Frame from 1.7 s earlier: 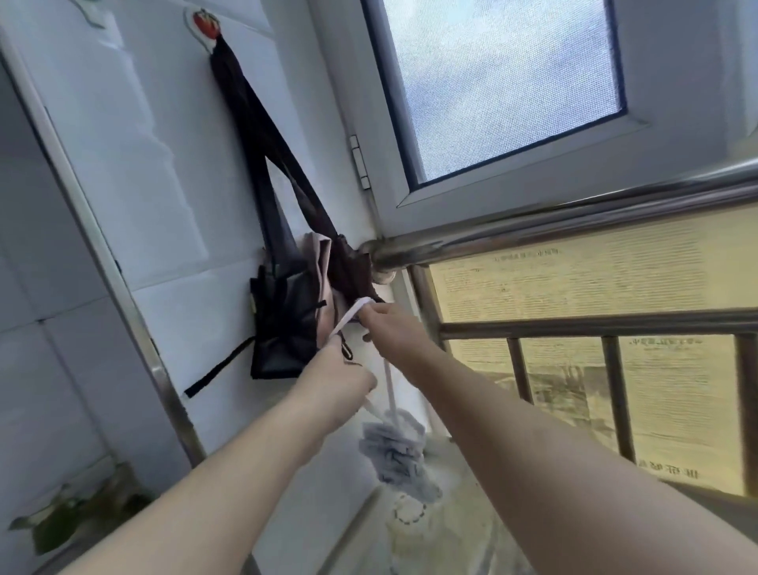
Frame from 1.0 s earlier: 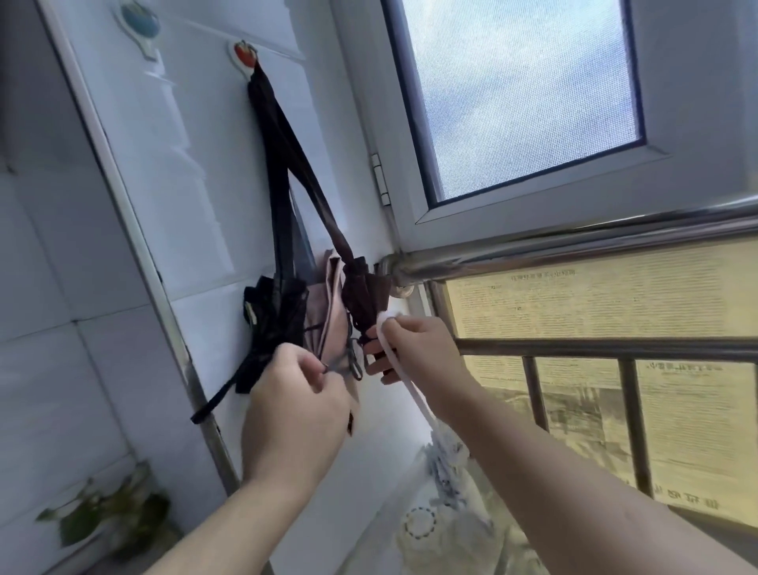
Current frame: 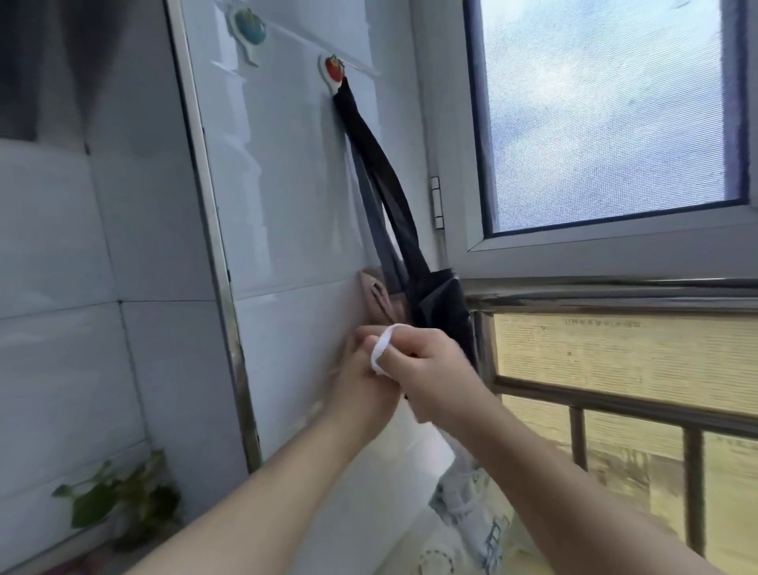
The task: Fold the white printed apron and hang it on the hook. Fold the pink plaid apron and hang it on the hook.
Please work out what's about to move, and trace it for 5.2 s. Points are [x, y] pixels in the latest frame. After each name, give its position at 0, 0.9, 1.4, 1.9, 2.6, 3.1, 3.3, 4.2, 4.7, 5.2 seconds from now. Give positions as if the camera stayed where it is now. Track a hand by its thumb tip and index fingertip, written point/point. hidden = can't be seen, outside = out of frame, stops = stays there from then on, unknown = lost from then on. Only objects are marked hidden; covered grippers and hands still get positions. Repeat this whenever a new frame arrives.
white printed apron: [471, 507] [425, 514] [426, 450] [443, 454] [422, 531] [422, 531] [422, 531] hidden hidden hidden
bunch of folded black, brown and beige aprons: [424, 306] [454, 300] [439, 293] [434, 295] [311, 378] [311, 378] [311, 378] hidden hidden hidden
left hand: [413, 360]/[420, 352] [375, 348]/[410, 300] [368, 325]/[366, 342] [355, 347]/[366, 348] [340, 454]/[327, 484] outside unknown
right hand: [378, 349]/[363, 365] [406, 329]/[393, 325] [398, 311]/[398, 316] [391, 312]/[393, 323] [388, 455]/[388, 484] outside unknown

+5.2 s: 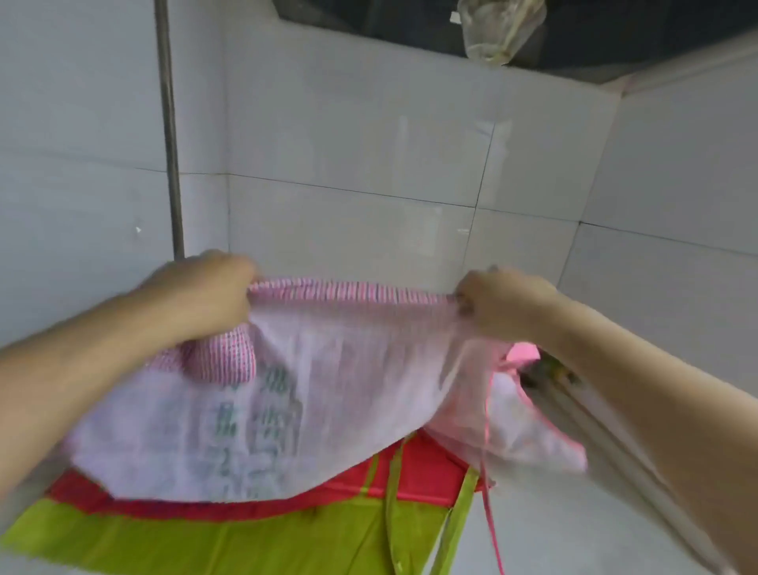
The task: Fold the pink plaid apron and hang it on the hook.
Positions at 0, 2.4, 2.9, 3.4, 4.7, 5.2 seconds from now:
pink plaid apron: [332, 385] [351, 484] [334, 520] [342, 486] [388, 464] [380, 465]
left hand: [229, 299]/[243, 296] outside [195, 489]/[140, 450] [301, 435]/[301, 415] [354, 398]/[345, 398] [346, 402]/[357, 395]
right hand: [478, 306]/[469, 308] outside outside [499, 442]/[523, 470] [421, 451]/[431, 419] [421, 448]/[434, 420]

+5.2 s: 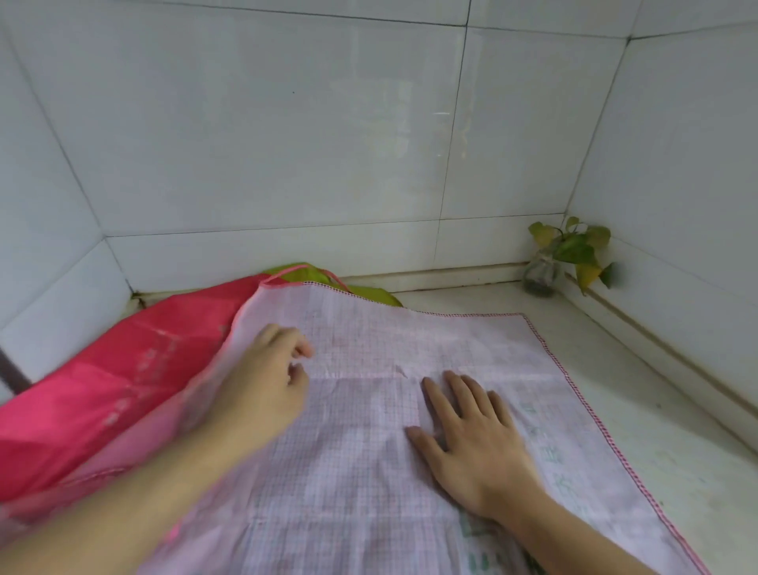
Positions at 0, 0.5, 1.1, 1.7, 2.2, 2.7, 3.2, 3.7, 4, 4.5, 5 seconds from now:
pink plaid apron: [361, 445] [297, 495] outside outside outside outside hidden [355, 550] [349, 514] [336, 536] [336, 521]
left hand: [294, 372]/[309, 360] [137, 520]/[165, 444] outside outside outside outside unknown
right hand: [416, 424]/[430, 373] [425, 424]/[430, 382] outside outside outside unknown

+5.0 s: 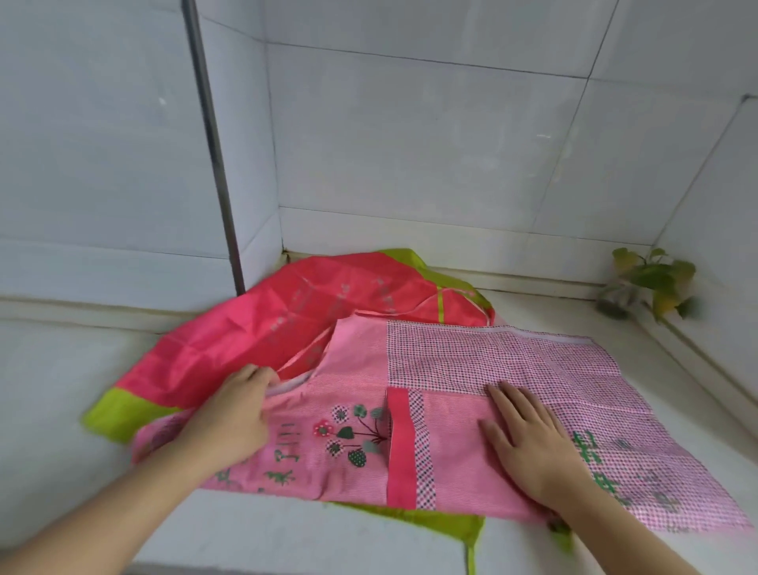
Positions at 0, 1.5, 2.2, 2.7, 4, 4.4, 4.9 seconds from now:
pink plaid apron: [426, 421] [413, 423] [410, 420] [400, 420] stops
left hand: [249, 416]/[276, 394] [205, 456]/[234, 439] [170, 406]/[149, 426] [196, 411]/[177, 447] [109, 434]/[120, 389] [295, 450]/[289, 392] [334, 453]/[324, 414]
right hand: [488, 415]/[494, 382] [406, 452]/[408, 403] [406, 452]/[409, 403] [406, 453]/[409, 404] [403, 450]/[408, 401] [417, 442]/[436, 394] [396, 349]/[391, 336]

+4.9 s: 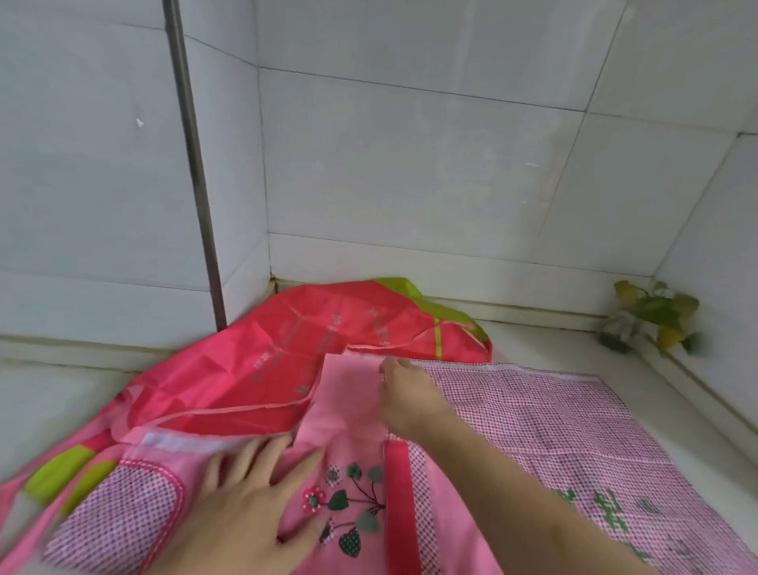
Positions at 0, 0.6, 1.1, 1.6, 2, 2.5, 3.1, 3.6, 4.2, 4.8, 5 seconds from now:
pink plaid apron: [397, 474] [385, 462] [376, 453] [404, 479] [407, 480] [401, 482] [392, 478] [394, 471] [388, 468] stops
left hand: [323, 521]/[312, 469] [287, 487]/[272, 448] [290, 493]/[296, 441] [366, 505]/[377, 478] [427, 565]/[408, 554] [258, 514]/[246, 533] [275, 400]/[256, 416] [367, 462]/[368, 433] [331, 383]/[320, 387] [341, 315]/[341, 293] [336, 345]/[353, 292]
right hand: [393, 392]/[387, 376] [364, 349]/[360, 352] [371, 477]/[363, 430] outside/[522, 508] [524, 569]/[529, 570] outside [686, 470]/[692, 485] [508, 493]/[505, 443] [509, 499]/[512, 451] stops

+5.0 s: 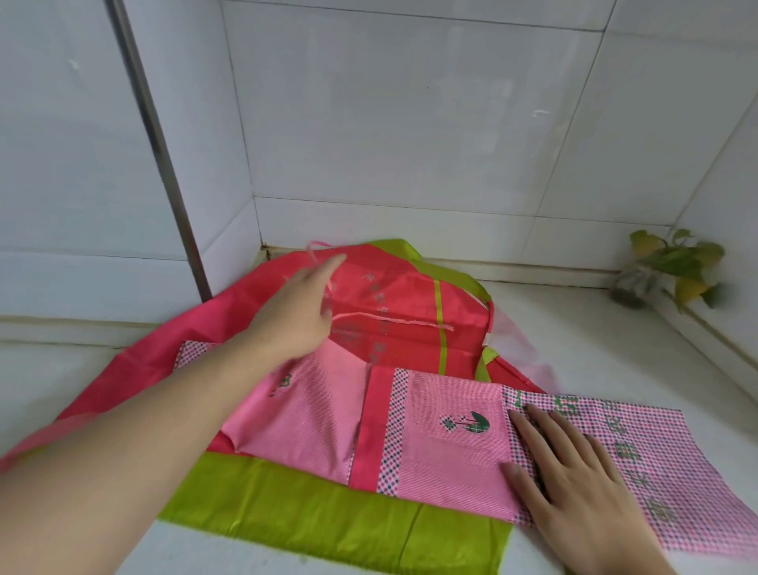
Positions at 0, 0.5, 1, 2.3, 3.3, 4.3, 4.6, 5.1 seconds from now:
pink plaid apron: [385, 429] [384, 451] [393, 479] [398, 458] [406, 473] [401, 488] [396, 471] [391, 464]
left hand: [326, 312]/[342, 255] [233, 411]/[229, 389] [148, 435]/[119, 440] [440, 521]/[419, 472] [448, 534]/[440, 523] [280, 457]/[233, 468] [258, 444]/[219, 453] [241, 425]/[195, 437]
right hand: [513, 463]/[517, 416] [526, 481]/[519, 415] [554, 497]/[533, 422] outside [614, 537]/[629, 465] [628, 454]/[638, 472] [624, 451]/[598, 438] [603, 439]/[605, 454]

